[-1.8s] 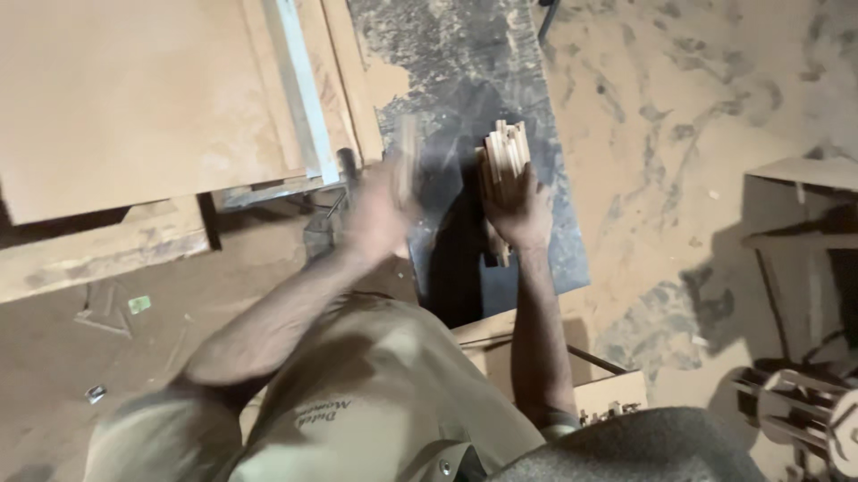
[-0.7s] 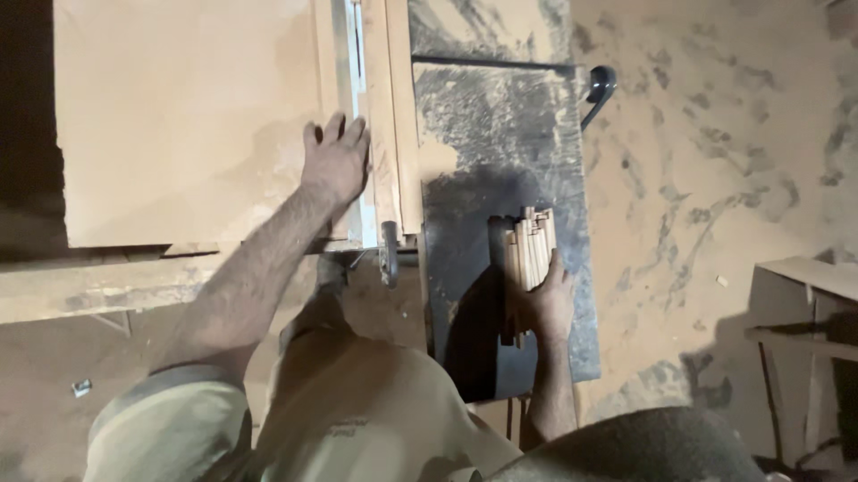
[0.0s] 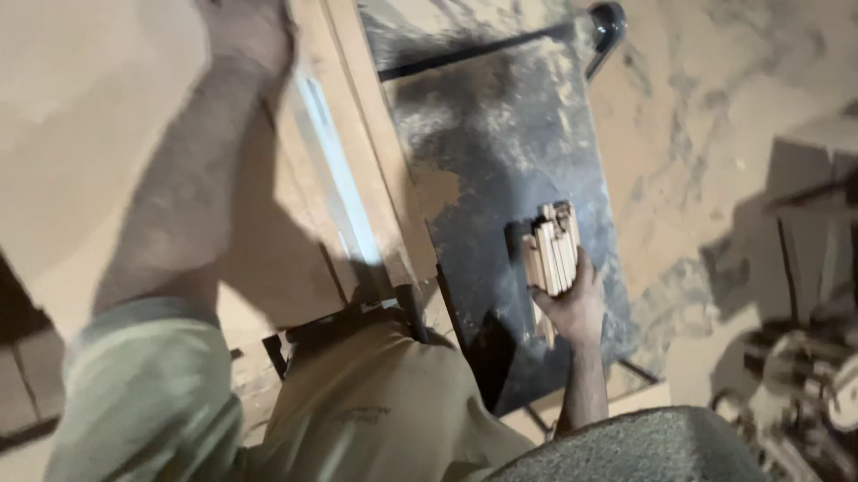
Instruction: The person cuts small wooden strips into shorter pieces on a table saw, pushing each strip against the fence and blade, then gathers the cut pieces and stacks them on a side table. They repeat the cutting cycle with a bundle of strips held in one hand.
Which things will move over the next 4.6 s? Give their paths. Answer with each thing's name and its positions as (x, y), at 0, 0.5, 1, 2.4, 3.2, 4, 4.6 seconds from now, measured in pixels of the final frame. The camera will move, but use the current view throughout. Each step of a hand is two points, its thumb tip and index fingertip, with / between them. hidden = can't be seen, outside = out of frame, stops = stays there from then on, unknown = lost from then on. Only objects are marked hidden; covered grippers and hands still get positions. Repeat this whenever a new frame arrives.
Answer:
bundle of wooden strips: (552, 265) (556, 254) (578, 259) (571, 261) (552, 260) (568, 260) (554, 243)
small wooden strip: hidden (522, 279) (527, 261) (341, 127) hidden hidden hidden
small wooden strip: hidden hidden hidden hidden hidden (528, 267) (361, 240)
right hand: (533, 292)/(582, 247) (534, 285)/(589, 242) (554, 283)/(608, 248) (547, 286)/(595, 249) (532, 287)/(585, 257) (538, 283)/(600, 252) (531, 268)/(587, 228)

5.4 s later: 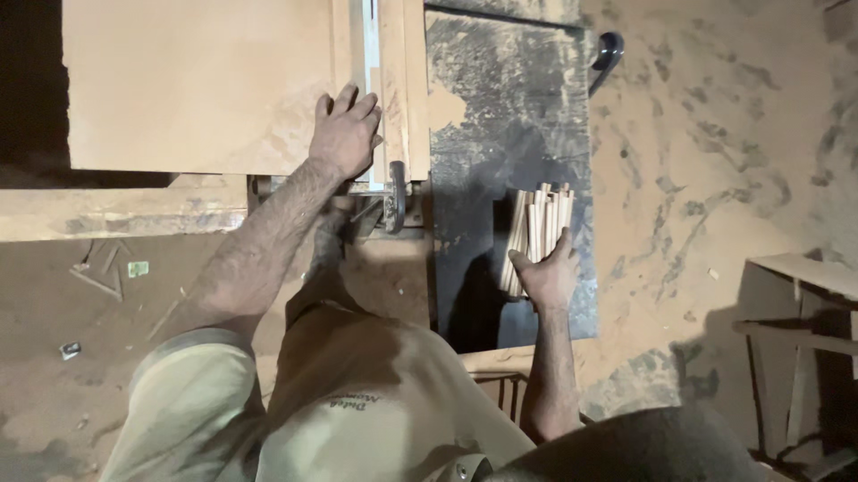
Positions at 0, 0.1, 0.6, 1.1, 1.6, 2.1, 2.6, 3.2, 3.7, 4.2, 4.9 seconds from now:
bundle of wooden strips: (539, 236) (538, 238) (538, 248) (530, 248) (536, 240) (545, 248) (549, 242) (548, 247) (549, 257) (548, 258) (534, 232)
small wooden strip: (375, 118) (375, 117) (376, 61) hidden hidden hidden hidden hidden hidden hidden hidden
small wooden strip: hidden hidden hidden (505, 245) (502, 238) (489, 186) (371, 154) (378, 154) (375, 104) (369, 23) hidden
left hand: (379, 143)/(376, 110) (377, 150)/(374, 111) (375, 77)/(372, 30) outside (492, 228)/(498, 228) (462, 188)/(471, 178) (366, 129)/(369, 108) (374, 152)/(371, 123) (373, 139)/(369, 78) (363, 34)/(354, 25) (463, 146)/(452, 142)
right hand: (512, 255)/(571, 229) (512, 258)/(570, 233) (512, 266)/(569, 244) (509, 261)/(568, 243) (511, 254)/(567, 237) (524, 250)/(563, 235) (524, 257)/(577, 236) (527, 265)/(581, 242) (529, 275)/(576, 250) (524, 275)/(574, 251) (507, 250)/(563, 239)

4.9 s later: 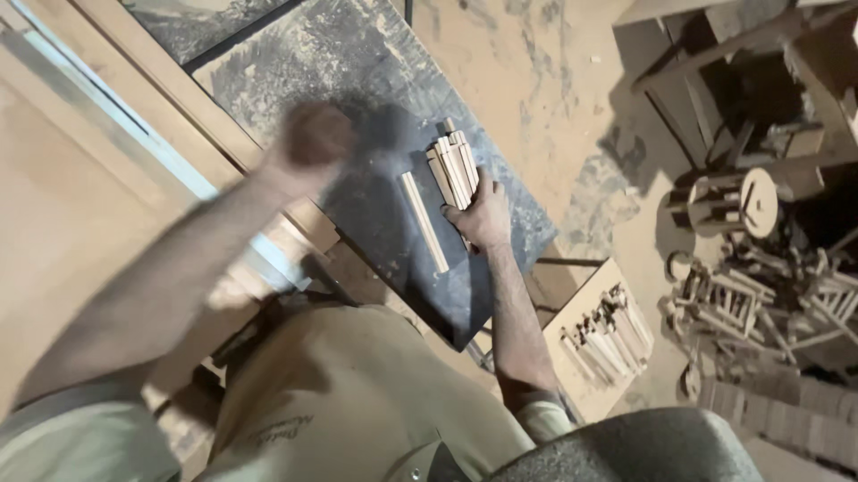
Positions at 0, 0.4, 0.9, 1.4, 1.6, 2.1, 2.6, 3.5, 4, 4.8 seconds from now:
bundle of wooden strips: (456, 178) (480, 187) (471, 179) (472, 181) (475, 184) (483, 194) (478, 203) (465, 181) (464, 173) (470, 175)
small wooden strip: (424, 222) (427, 208) (239, 207) (249, 204) (238, 189) (150, 103) hidden hidden hidden hidden
small wooden strip: hidden hidden hidden hidden hidden hidden hidden (434, 206) (415, 190) (227, 189)
left hand: (340, 154)/(328, 157) (426, 213)/(422, 212) (223, 199)/(214, 188) (254, 208)/(237, 193) (259, 211)/(222, 179) (143, 108)/(103, 61) outside (437, 218)/(429, 177) (424, 203)/(426, 195) (254, 206)/(235, 196)
right hand: (446, 210)/(483, 166) (467, 215)/(507, 175) (458, 210)/(492, 161) (464, 214)/(491, 164) (466, 216)/(496, 170) (472, 226)/(503, 179) (465, 229)/(499, 188) (459, 214)/(491, 165) (455, 202)/(482, 154) (463, 206)/(492, 155)

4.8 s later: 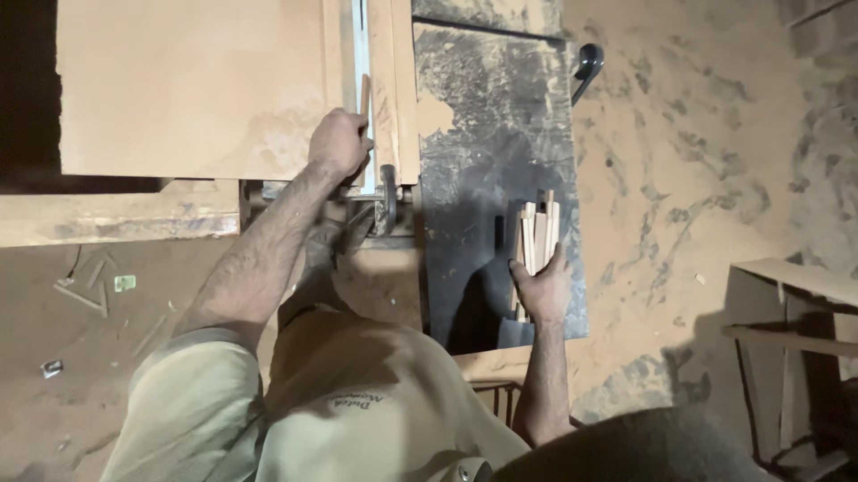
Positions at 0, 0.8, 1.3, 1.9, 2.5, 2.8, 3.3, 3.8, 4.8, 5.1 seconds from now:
bundle of wooden strips: (536, 246) (538, 256) (540, 264) (529, 257) (542, 252) (541, 248) (545, 244) (545, 249) (537, 254) (547, 251)
small wooden strip: (363, 120) (366, 124) (362, 51) hidden hidden hidden hidden hidden hidden hidden
small wooden strip: hidden hidden hidden hidden (482, 251) (373, 133) (363, 145) (364, 127) hidden hidden
left hand: (369, 144)/(363, 130) (365, 155)/(361, 117) (359, 71)/(358, 28) outside (480, 243)/(489, 237) (368, 138)/(359, 131) (365, 158)/(361, 138) (364, 143)/(359, 101) outside (471, 154)/(481, 151)
right hand: (513, 265)/(565, 244) (511, 272)/(563, 256) (508, 285)/(565, 266) (517, 274)/(562, 265) (521, 272)/(569, 256) (523, 265)/(566, 250) (526, 261)/(570, 241) (525, 269)/(568, 249) (523, 268)/(563, 254) (531, 259)/(578, 251)

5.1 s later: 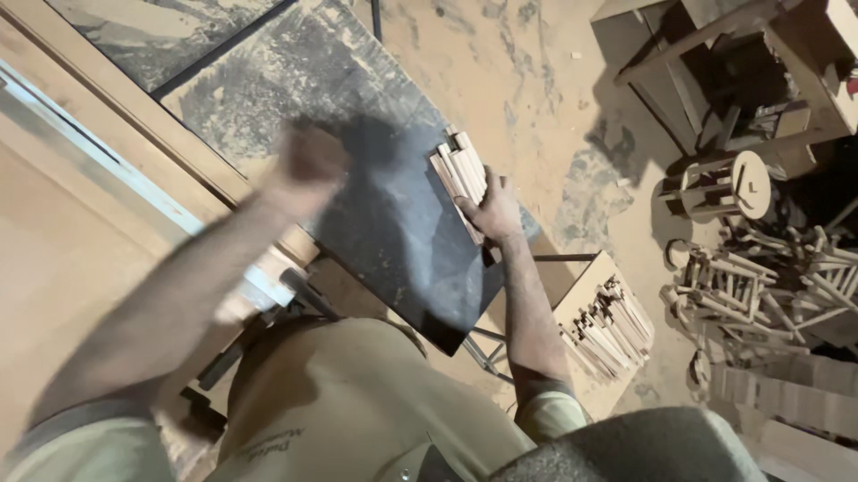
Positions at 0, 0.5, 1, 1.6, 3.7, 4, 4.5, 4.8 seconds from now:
bundle of wooden strips: (463, 181) (473, 178) (452, 173) (450, 184) (470, 197) (472, 199) (434, 200) (422, 188)
small wooden strip: hidden (427, 181) (295, 276) (227, 230) hidden hidden hidden hidden
small wooden strip: hidden hidden hidden hidden (450, 231) (446, 227) (307, 270) (217, 249)
left hand: (339, 164)/(345, 154) (448, 207)/(447, 198) (273, 254)/(257, 228) (221, 219)/(180, 194) (404, 191)/(378, 184) (452, 250)/(450, 243) (310, 257)/(301, 257) (231, 246)/(212, 247)
right hand: (456, 199)/(486, 161) (461, 189)/(492, 151) (449, 196)/(474, 151) (449, 210)/(467, 162) (459, 218)/(489, 177) (462, 220)/(492, 178) (431, 237)/(450, 190) (424, 225)/(438, 176)

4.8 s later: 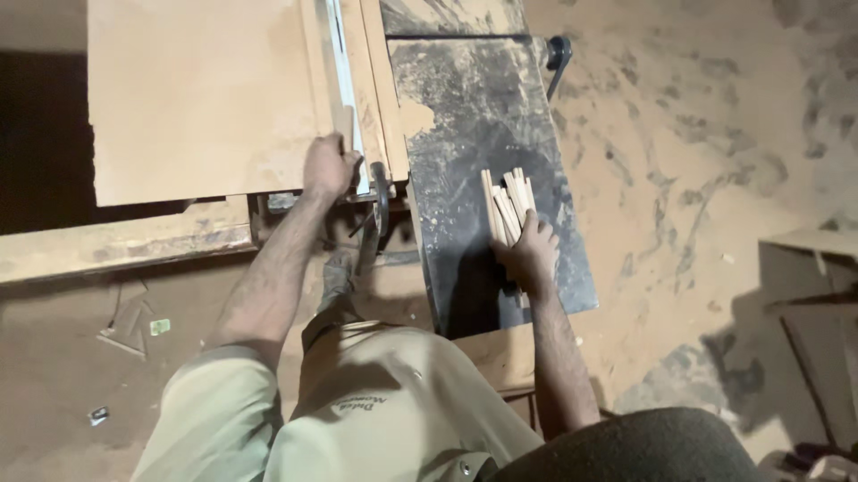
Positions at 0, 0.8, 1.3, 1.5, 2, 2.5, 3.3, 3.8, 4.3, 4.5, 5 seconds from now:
bundle of wooden strips: (511, 214) (519, 227) (517, 231) (514, 227) (524, 231) (546, 239) (545, 231) (546, 237) (545, 244) (544, 246) (533, 235)
small wooden strip: (347, 151) (356, 124) (345, 42) hidden hidden hidden hidden hidden hidden hidden hidden
small wooden strip: hidden hidden hidden hidden (493, 226) (492, 192) (349, 143) (362, 143) (353, 95) hidden hidden
left hand: (357, 153)/(346, 148) (357, 137)/(351, 103) (336, 29)/(337, 9) outside (458, 147)/(465, 146) (473, 191)/(478, 185) (359, 131)/(351, 117) (363, 166)/(353, 127) (349, 99)/(343, 69) unknown
right hand: (494, 245)/(530, 213) (499, 253)/(539, 219) (497, 261)/(540, 224) (496, 256)/(540, 221) (507, 248)/(551, 224) (531, 253)/(570, 234) (529, 246)/(566, 226) (532, 254)/(568, 233) (531, 265)/(566, 241) (529, 267)/(565, 243) (520, 254)/(559, 236)

